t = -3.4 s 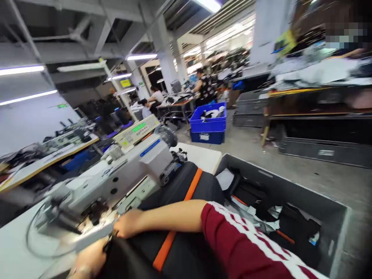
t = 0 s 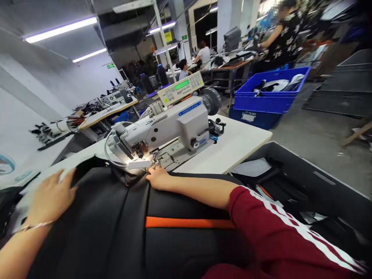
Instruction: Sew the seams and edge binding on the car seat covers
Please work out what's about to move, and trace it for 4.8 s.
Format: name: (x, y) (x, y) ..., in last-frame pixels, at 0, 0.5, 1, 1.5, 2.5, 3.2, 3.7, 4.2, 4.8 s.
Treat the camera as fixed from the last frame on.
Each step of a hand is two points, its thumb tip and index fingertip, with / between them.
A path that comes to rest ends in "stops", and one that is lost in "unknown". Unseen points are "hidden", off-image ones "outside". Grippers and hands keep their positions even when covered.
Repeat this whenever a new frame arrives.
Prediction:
black car seat cover with orange stripe and grey backing: (137, 221) (137, 219) (142, 217) (146, 211) (165, 191) (160, 192) (123, 225) (120, 222) (138, 189)
left hand: (81, 185)/(78, 170) (134, 184)/(137, 186) (142, 183)/(144, 181) (145, 182)/(148, 183) unknown
right hand: (150, 180)/(150, 180) (151, 181)/(150, 180) (152, 183)/(153, 178) (152, 183)/(154, 178) (173, 185)/(169, 169) (197, 236)/(176, 210) outside/(139, 254) (155, 194)/(153, 193) (145, 174)/(148, 177)

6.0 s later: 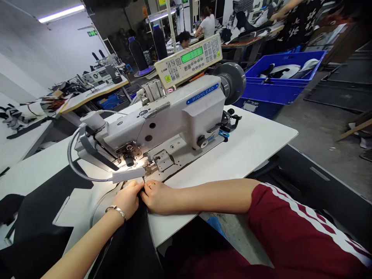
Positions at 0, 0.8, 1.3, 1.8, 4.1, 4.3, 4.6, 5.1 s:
black car seat cover with orange stripe and grey backing: (110, 240) (115, 239) (113, 236) (112, 231) (107, 214) (97, 238) (96, 245) (99, 231)
left hand: (134, 195)/(144, 188) (133, 194)/(143, 185) (133, 190)/(140, 186) (135, 187)/(138, 184) unknown
right hand: (146, 198)/(144, 193) (145, 203)/(144, 198) (143, 200)/(143, 196) (143, 194)/(143, 192) (156, 255)/(143, 249) (155, 273)/(142, 260) outside outside/(143, 274)

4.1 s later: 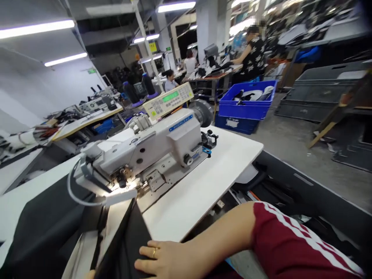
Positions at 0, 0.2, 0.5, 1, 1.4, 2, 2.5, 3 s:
black car seat cover with orange stripe and grey backing: (99, 240) (86, 270) (84, 278) (89, 262) (93, 249) (89, 243) (84, 244) (81, 238)
right hand: outside/(135, 278) outside outside outside outside outside/(129, 276) (123, 267)/(127, 274) (127, 252)/(130, 255)

